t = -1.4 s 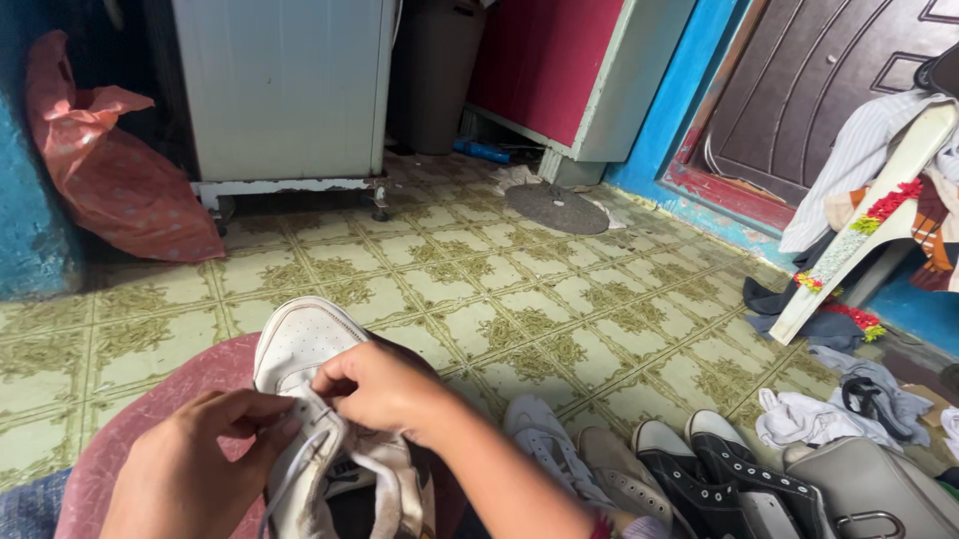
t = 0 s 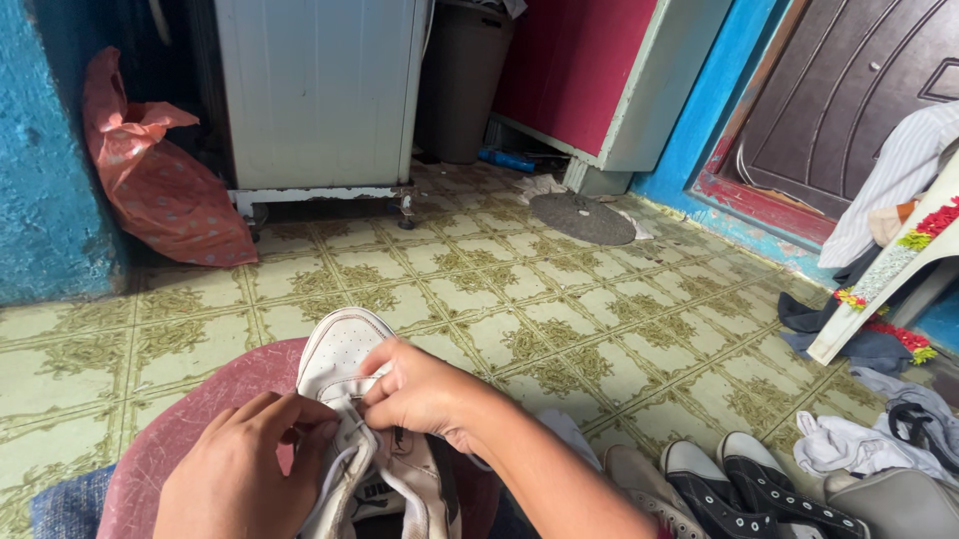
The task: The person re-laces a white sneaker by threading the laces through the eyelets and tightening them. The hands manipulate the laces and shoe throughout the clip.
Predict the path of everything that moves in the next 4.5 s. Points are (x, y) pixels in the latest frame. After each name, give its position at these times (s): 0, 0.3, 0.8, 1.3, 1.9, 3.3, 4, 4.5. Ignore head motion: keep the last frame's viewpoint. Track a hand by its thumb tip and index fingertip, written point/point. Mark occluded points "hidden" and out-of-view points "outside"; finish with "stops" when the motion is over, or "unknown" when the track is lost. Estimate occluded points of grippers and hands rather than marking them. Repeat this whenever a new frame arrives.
white sneaker: (375, 446) (372, 445) (358, 403) (347, 389) (366, 448) (374, 479) (376, 438) (370, 414)
white shoelace: (348, 412) (349, 419) (361, 424) (355, 419) (371, 458) (324, 388) (393, 230) (437, 324)
left hand: (323, 438)/(322, 423) (349, 427)/(331, 412) (333, 436)/(340, 415) (347, 431)/(341, 422) (349, 453)/(332, 446) (302, 385)/(297, 366) (415, 489)/(346, 396) (340, 424)/(337, 413)
right hand: (367, 422)/(358, 390) (363, 412)/(376, 371) (376, 433)/(377, 393) (375, 427)/(377, 391) (385, 441)/(382, 397) (334, 401)/(333, 396) (475, 12)/(456, 34) (510, 175)/(489, 203)

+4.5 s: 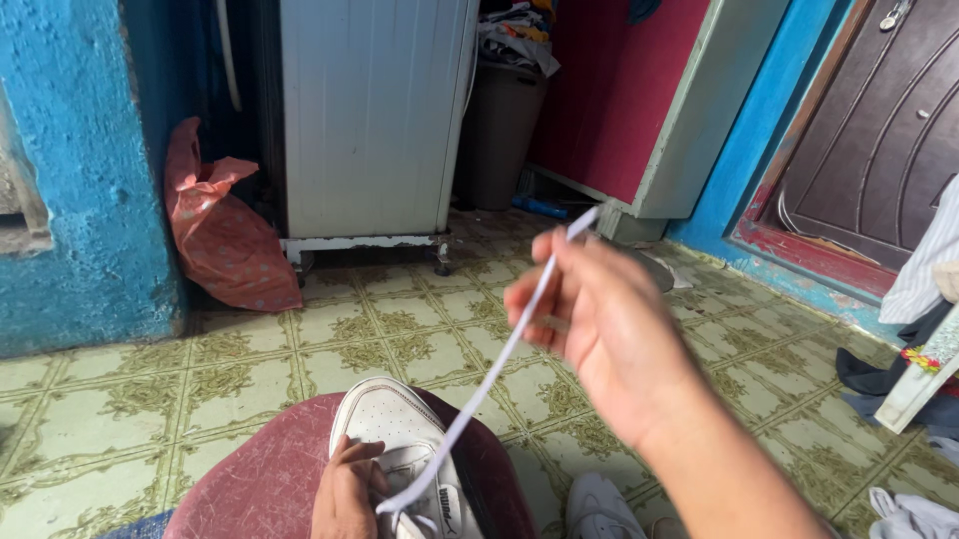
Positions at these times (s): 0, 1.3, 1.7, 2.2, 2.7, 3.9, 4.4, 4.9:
white sneaker: (408, 472) (392, 473) outside outside outside (398, 513) (395, 538) outside
white shoelace: (482, 389) (410, 498) (451, 483) outside (386, 525) (394, 533) outside outside
left hand: (375, 478)/(373, 466) (376, 486)/(380, 458) (327, 452)/(340, 424) (316, 435)/(322, 406) (323, 470)/(303, 478) (377, 479)/(360, 473) (388, 482)/(358, 476) (372, 502)/(356, 480)
right hand: (556, 245)/(535, 270) (410, 462)/(414, 477) (376, 405)/(382, 408) (316, 426)/(297, 409) (468, 448)/(455, 437) (406, 488)/(442, 467) (418, 501)/(439, 462) (416, 481)/(411, 477)

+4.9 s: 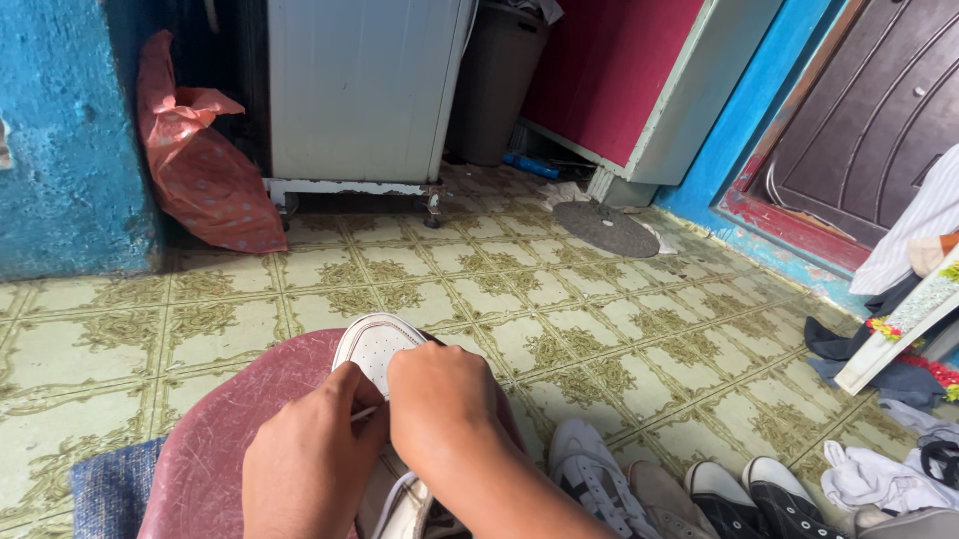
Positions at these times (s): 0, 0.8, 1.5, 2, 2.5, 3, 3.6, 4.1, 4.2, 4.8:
white sneaker: (390, 457) (399, 377) (391, 372) (390, 373) (385, 372) (393, 379) (394, 384) (389, 392) (388, 402) (399, 460)
white shoelace: (396, 491) (434, 433) (433, 417) (431, 423) (430, 422) (430, 437) (432, 425) (427, 430) (428, 441) (392, 469)
left hand: (382, 419)/(366, 400) (418, 434)/(419, 411) (402, 432)/(411, 418) (401, 438)/(411, 428) (409, 431)/(405, 410) (412, 433)/(403, 407) (394, 433)/(386, 423) (401, 434)/(389, 435) (400, 436)/(390, 437) (363, 469)/(361, 448)
right hand: (421, 405)/(416, 401) (459, 423)/(458, 428) (458, 425)/(460, 432) (450, 427)/(453, 434) (451, 425)/(452, 430) (448, 426)/(452, 432) (447, 433)/(451, 437) (455, 447)/(444, 425) (453, 449)/(443, 424) (419, 464)/(419, 442)

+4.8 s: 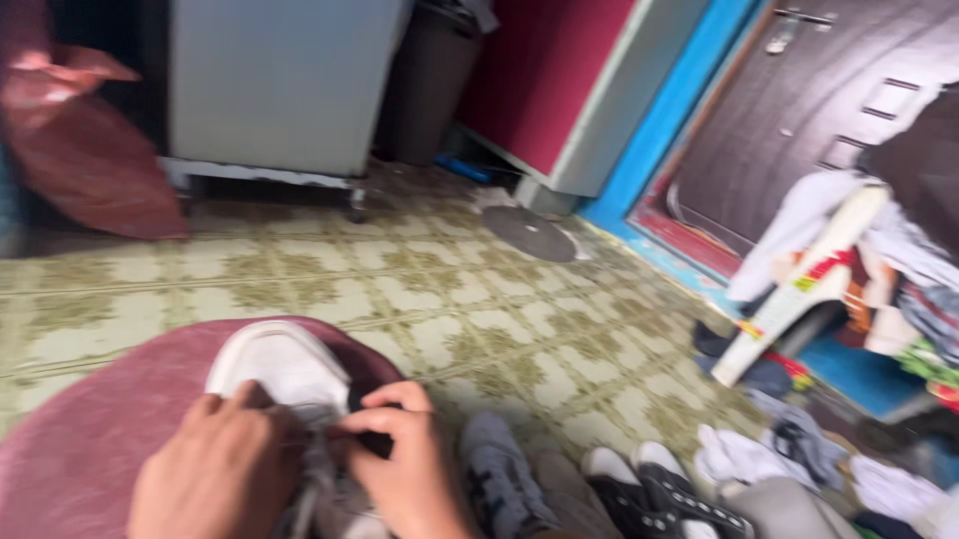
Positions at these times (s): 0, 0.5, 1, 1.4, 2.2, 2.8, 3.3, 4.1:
white sneaker: (312, 437) (345, 421) (342, 397) (338, 390) (337, 390) (338, 397) (363, 467) (325, 441)
white shoelace: (318, 457) (353, 440) (365, 436) hidden hidden hidden (368, 470) (337, 506)
left hand: (286, 459)/(285, 438) (326, 437)/(316, 409) (335, 441)/(331, 423) (333, 435)/(331, 419) (333, 431)/(334, 421) (337, 449)/(338, 429) (342, 454)/(344, 423) (334, 449)/(329, 418)
right hand: (345, 450)/(346, 427) (373, 433)/(371, 412) (397, 445)/(392, 411) (402, 445)/(387, 432) (391, 433)/(400, 429) (342, 438)/(382, 432) (355, 436)/(388, 417) (351, 423)/(354, 418)

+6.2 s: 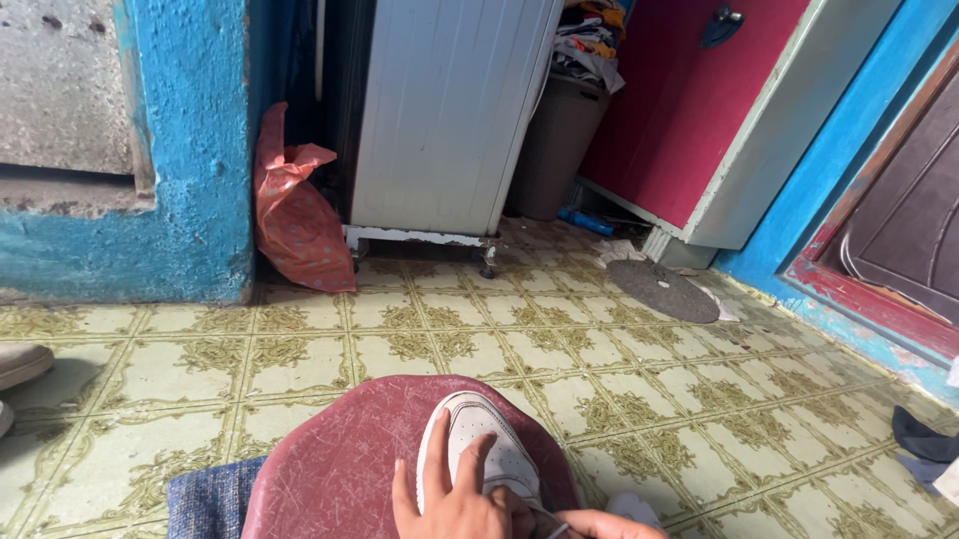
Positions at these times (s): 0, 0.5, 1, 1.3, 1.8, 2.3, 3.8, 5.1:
white sneaker: (494, 472) (493, 474) (488, 484) (507, 527) outside (512, 532) (498, 525) (497, 486)
white shoelace: (551, 527) (541, 526) (529, 535) outside outside (530, 532) outside (669, 520)
left hand: (496, 489)/(490, 441) (496, 492)/(483, 478) (487, 499)/(477, 483) (486, 525)/(491, 493) (490, 516)/(486, 491) (496, 532)/(493, 506) (466, 536)/(458, 489) (496, 529)/(479, 455)

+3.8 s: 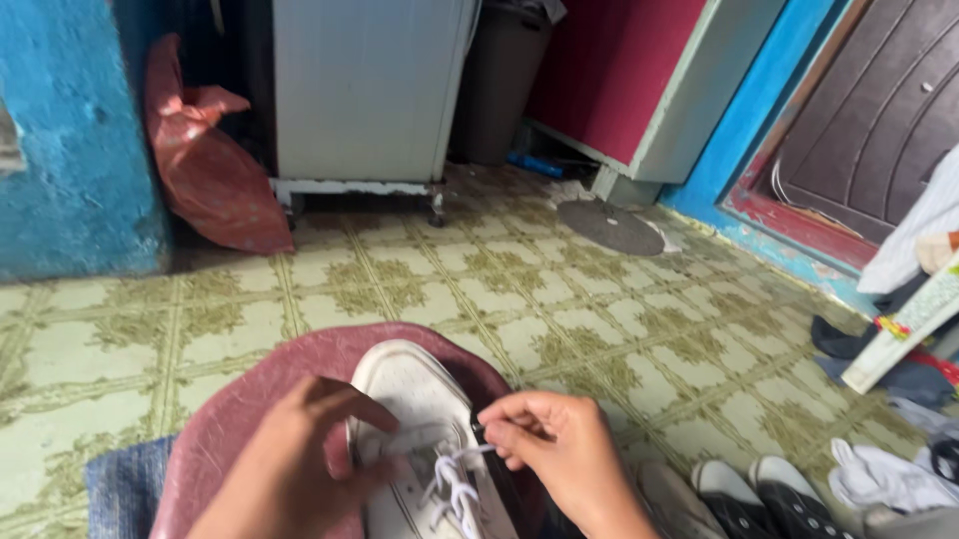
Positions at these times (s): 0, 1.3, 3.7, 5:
white sneaker: (427, 457) (434, 421) (420, 416) (438, 429)
white shoelace: (454, 476) (593, 427) hidden (471, 491)
left hand: (394, 471)/(384, 428) (435, 461)/(414, 395) (433, 458)/(431, 438) (449, 475)/(435, 446)
right hand: (490, 428)/(484, 421) (689, 313)/(675, 313) unknown

